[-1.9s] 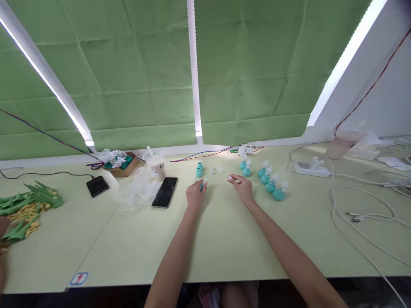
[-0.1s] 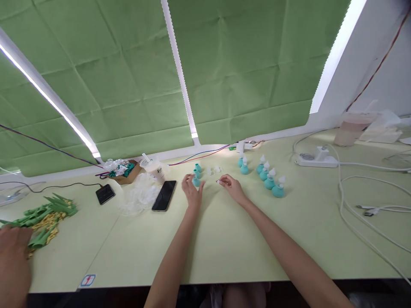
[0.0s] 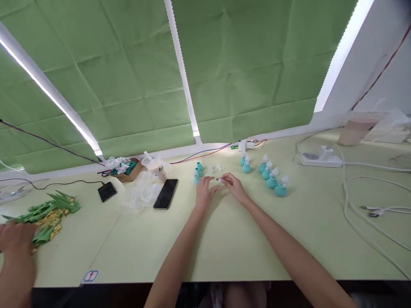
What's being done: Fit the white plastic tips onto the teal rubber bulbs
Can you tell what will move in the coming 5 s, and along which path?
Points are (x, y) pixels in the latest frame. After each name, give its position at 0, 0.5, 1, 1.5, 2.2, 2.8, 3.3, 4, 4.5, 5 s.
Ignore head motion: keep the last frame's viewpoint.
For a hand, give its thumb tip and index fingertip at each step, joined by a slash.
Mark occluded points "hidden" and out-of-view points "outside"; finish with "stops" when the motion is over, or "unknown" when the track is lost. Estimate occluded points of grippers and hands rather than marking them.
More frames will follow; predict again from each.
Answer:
teal rubber bulb: (197, 181) (197, 181) (197, 181) (197, 181) (197, 181) (197, 181) (197, 181) (197, 181) (197, 182) (207, 185)
white plastic tip: (220, 180) (217, 186) (213, 186) (214, 186) (222, 171) (222, 170) (219, 171) stops
small clear plastic nozzle: (196, 174) (196, 174) (196, 174) (196, 174) (196, 174) (196, 174) (196, 174) (196, 174) (197, 175) (210, 183)
left hand: (217, 188)/(214, 179) (215, 188)/(218, 185) (215, 187)/(217, 184) (216, 188)/(217, 184) (210, 185)/(213, 182) (214, 186)/(213, 187) (211, 184)/(211, 185) (199, 184)/(192, 181) (199, 185)/(194, 181) (210, 187)/(209, 180)
right hand: (221, 180)/(222, 180) (216, 186)/(217, 186) (215, 186)/(213, 185) (216, 184)/(216, 185) (226, 171)/(225, 171) (228, 170)/(225, 168) (214, 184)/(213, 182) (222, 173)/(223, 173) (210, 176)/(209, 169) (210, 184)/(209, 181)

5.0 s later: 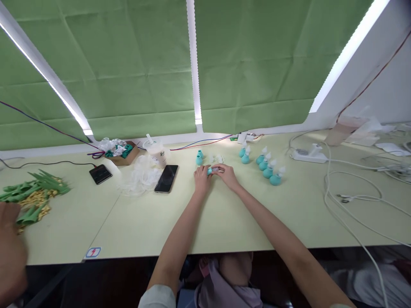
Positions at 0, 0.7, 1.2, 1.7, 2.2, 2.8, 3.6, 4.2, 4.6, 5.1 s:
teal rubber bulb: (209, 171) (206, 169) (197, 168) stops
teal rubber bulb: (245, 159) (245, 159) (245, 159) (245, 159) (245, 159) (245, 159) (245, 159) (241, 159) (227, 164) (208, 172)
white plastic tip: (248, 150) (248, 150) (248, 150) (248, 150) (248, 150) (248, 150) (248, 150) (243, 150) (219, 173) (228, 168)
small clear plastic nozzle: (213, 169) (225, 166) (221, 169) (219, 170) (213, 163) stops
left hand: (212, 173)/(211, 167) (208, 169)/(206, 168) (200, 169)/(198, 165) (198, 166)/(196, 162) (199, 164)/(191, 159) (195, 162)/(191, 160) (191, 161)/(185, 160) (198, 164)/(193, 157) (218, 175)/(219, 171) (203, 171)/(199, 168)
right hand: (213, 170)/(212, 168) (225, 167)/(223, 165) (222, 170)/(221, 168) (220, 173)/(216, 170) (214, 165)/(212, 163) (213, 163)/(210, 160) (215, 160)/(215, 149) (243, 152)/(237, 150) (218, 172)/(217, 169) (227, 168)/(225, 165)

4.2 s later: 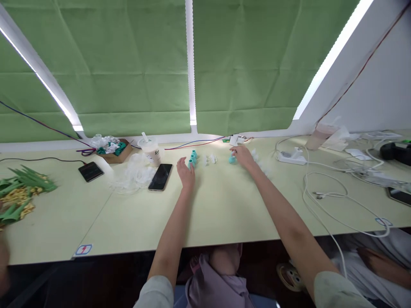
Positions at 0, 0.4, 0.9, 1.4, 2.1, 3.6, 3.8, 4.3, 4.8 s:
teal rubber bulb: (232, 159) (219, 164) (201, 171) (182, 177) stops
white plastic tip: (234, 151) (212, 171) (220, 167) (212, 172) (210, 171) (211, 171) (211, 171) (219, 161) (219, 162)
left hand: (192, 163)/(188, 157) (211, 174)/(212, 170) (197, 170)/(193, 167) (202, 170)/(199, 166) (207, 174)/(210, 169) (208, 172)/(211, 169) (209, 173)/(211, 169) (206, 172)/(208, 169) (206, 174)/(208, 174)
right hand: (234, 153)/(229, 151) (211, 171)/(210, 168) (219, 167)/(218, 165) (212, 173)/(212, 172) (211, 172)/(210, 172) (212, 171)/(212, 169) (214, 170)/(215, 168) (221, 162)/(219, 160) (219, 164)/(220, 159)

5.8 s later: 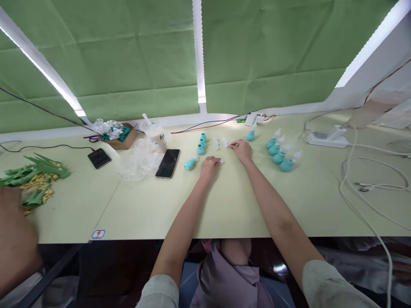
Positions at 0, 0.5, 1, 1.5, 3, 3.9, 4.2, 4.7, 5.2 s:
teal rubber bulb: (189, 164) (189, 164) (189, 164) (189, 164) (189, 164) (191, 162) (192, 162) (203, 156) (207, 158)
small clear plastic nozzle: (196, 159) (196, 159) (196, 159) (196, 159) (196, 159) (197, 159) (198, 159) (208, 151) (212, 153)
left hand: (218, 162)/(221, 161) (219, 163)/(222, 161) (219, 163)/(222, 162) (219, 163)/(222, 162) (219, 162)/(221, 161) (194, 158)/(184, 151) (194, 165)/(189, 162) (206, 157)/(202, 154) (210, 159)/(207, 155)

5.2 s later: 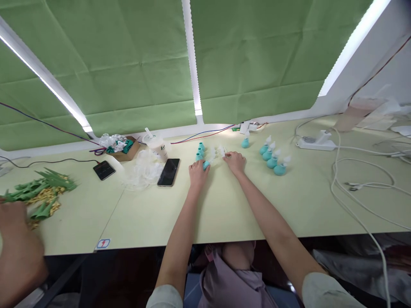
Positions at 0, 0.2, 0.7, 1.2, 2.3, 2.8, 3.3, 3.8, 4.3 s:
left hand: (209, 166)/(205, 163) (210, 166)/(207, 163) (212, 162)/(213, 162) (214, 165)/(215, 167) (207, 162)/(206, 161) (208, 163)/(207, 162) stops
right hand: (225, 157)/(225, 156) (226, 157)/(226, 155) (216, 159)/(214, 156) (216, 161)/(216, 162) (220, 153)/(220, 155) (222, 154)/(220, 156) (223, 147)/(222, 149) (220, 154)/(219, 157) (214, 155)/(213, 154)

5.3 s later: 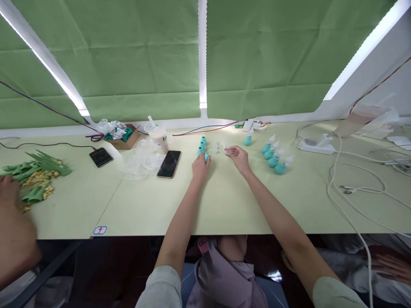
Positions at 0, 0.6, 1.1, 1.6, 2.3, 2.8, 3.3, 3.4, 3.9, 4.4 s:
teal rubber bulb: (247, 141) (247, 141) (247, 141) (239, 148) (227, 157) (220, 166) (187, 154) (186, 154) (184, 157) (188, 159)
white plastic tip: (250, 133) (250, 133) (250, 133) (244, 139) (233, 149) (229, 159) (231, 160) (231, 161) stops
small clear plastic nozzle: (227, 151) (215, 152) (215, 154) (217, 155) (217, 155) (217, 155) (217, 155) (217, 155) (217, 155) hidden
left hand: (209, 157)/(206, 156) (200, 156)/(196, 153) (200, 157)/(197, 153) (202, 152)/(193, 148) (222, 162)/(217, 150) (224, 165)/(223, 162) (190, 149)/(188, 148) (189, 150)/(187, 149) (189, 154)/(186, 152) (223, 164)/(221, 158)
right hand: (226, 153)/(227, 149) (216, 155)/(214, 152) (215, 155)/(214, 151) (241, 136)/(243, 127) (232, 151)/(230, 148) (229, 160)/(230, 157) (230, 160)/(229, 158) (230, 160)/(231, 159) (230, 160)/(230, 158) (225, 163)/(227, 161)

